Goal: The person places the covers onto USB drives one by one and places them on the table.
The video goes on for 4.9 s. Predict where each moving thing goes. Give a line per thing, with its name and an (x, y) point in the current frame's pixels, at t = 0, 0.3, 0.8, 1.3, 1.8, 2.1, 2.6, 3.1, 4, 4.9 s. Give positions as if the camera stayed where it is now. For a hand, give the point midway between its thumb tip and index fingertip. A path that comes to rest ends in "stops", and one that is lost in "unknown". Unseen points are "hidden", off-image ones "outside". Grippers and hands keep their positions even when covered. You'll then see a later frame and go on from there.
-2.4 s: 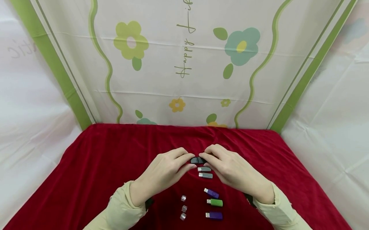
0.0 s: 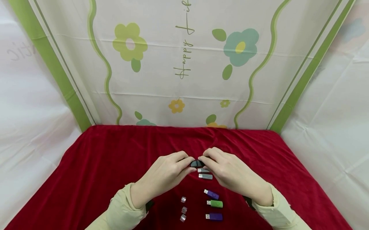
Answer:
black USB drive with cover: (198, 164) (199, 165) (200, 166) (200, 166) (205, 164) (202, 168) (204, 182) stops
right hand: (206, 165) (204, 165) (205, 168) (205, 169) (211, 168) (208, 172) (209, 184) (209, 185) (210, 186) (212, 197)

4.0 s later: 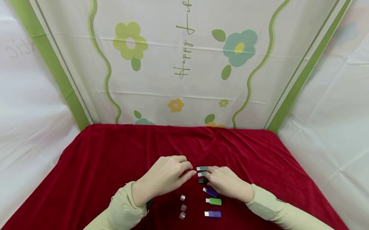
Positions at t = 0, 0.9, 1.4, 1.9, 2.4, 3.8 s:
purple USB drive: (211, 192) (211, 192) (207, 191) (209, 191) (209, 190) (213, 175)
left hand: (192, 175) (189, 182) (188, 182) (188, 182) (188, 184) (181, 200)
right hand: (209, 184) (211, 195) (211, 197) (215, 195) (216, 193) (216, 179)

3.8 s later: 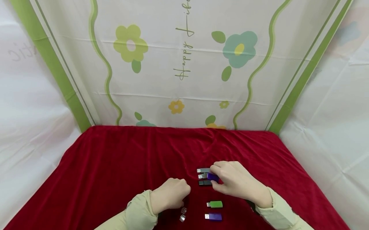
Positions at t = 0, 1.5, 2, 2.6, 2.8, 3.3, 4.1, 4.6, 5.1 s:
purple USB drive: (212, 177) (211, 179) (213, 174) (208, 166) (205, 163) (201, 164) (197, 167) (198, 171) (198, 171)
clear USB cover: hidden hidden (187, 180) (185, 165) (184, 163) (184, 162) (186, 167) (188, 171) (187, 171)
left hand: (180, 202) (183, 200) (183, 186) (185, 168) (184, 167) (183, 166) (182, 170) stops
right hand: (216, 181) (214, 182) (215, 177) (209, 169) (206, 166) (203, 167) (200, 171) (199, 174) (199, 175)

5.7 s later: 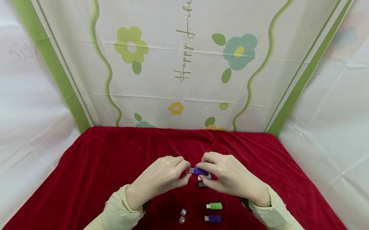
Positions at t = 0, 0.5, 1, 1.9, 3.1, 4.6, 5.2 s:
purple USB drive: (199, 171) (198, 171) (196, 170) (199, 166) (199, 167) (205, 185) (206, 191)
clear USB cover: (189, 172) (190, 170) (190, 170) (193, 167) (194, 167) (200, 186) (202, 191)
left hand: (185, 172) (186, 173) (186, 172) (190, 171) (191, 171) (182, 177) (180, 178)
right hand: (201, 176) (200, 176) (199, 175) (201, 169) (201, 170) (208, 187) (211, 196)

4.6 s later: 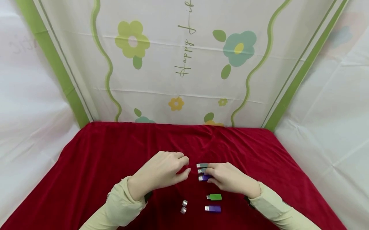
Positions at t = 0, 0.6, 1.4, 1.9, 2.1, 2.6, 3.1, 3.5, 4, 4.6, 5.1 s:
purple USB drive: (205, 178) (206, 184) (209, 185) stops
clear USB cover: (201, 179) (202, 184) stops
green USB drive: (214, 197) (214, 197) (214, 197) (214, 197) (214, 197) (213, 197) (213, 197) (213, 196) (215, 186) stops
left hand: (184, 170) (182, 171) (184, 172) (185, 174) (184, 173) (184, 174) (184, 175) (184, 177) (183, 195) (184, 205) (184, 204)
right hand: (208, 181) (211, 189) (213, 193) (216, 201) (217, 201) (216, 201) (218, 200) (217, 200) (218, 190) stops

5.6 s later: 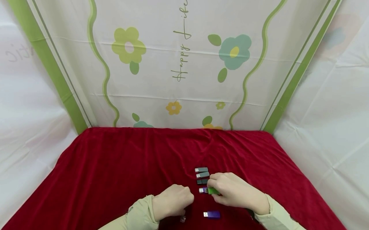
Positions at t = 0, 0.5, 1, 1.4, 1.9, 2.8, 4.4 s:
green USB drive: (212, 191) (212, 191) (218, 182) (212, 170) (205, 164) stops
clear USB cover: hidden hidden (185, 190) (182, 174) (183, 161) (185, 160) (191, 165)
left hand: (183, 212) (184, 210) (182, 194) (183, 179) (184, 166) (188, 163) (193, 170)
right hand: (215, 195) (215, 195) (218, 186) (212, 174) (205, 169) stops

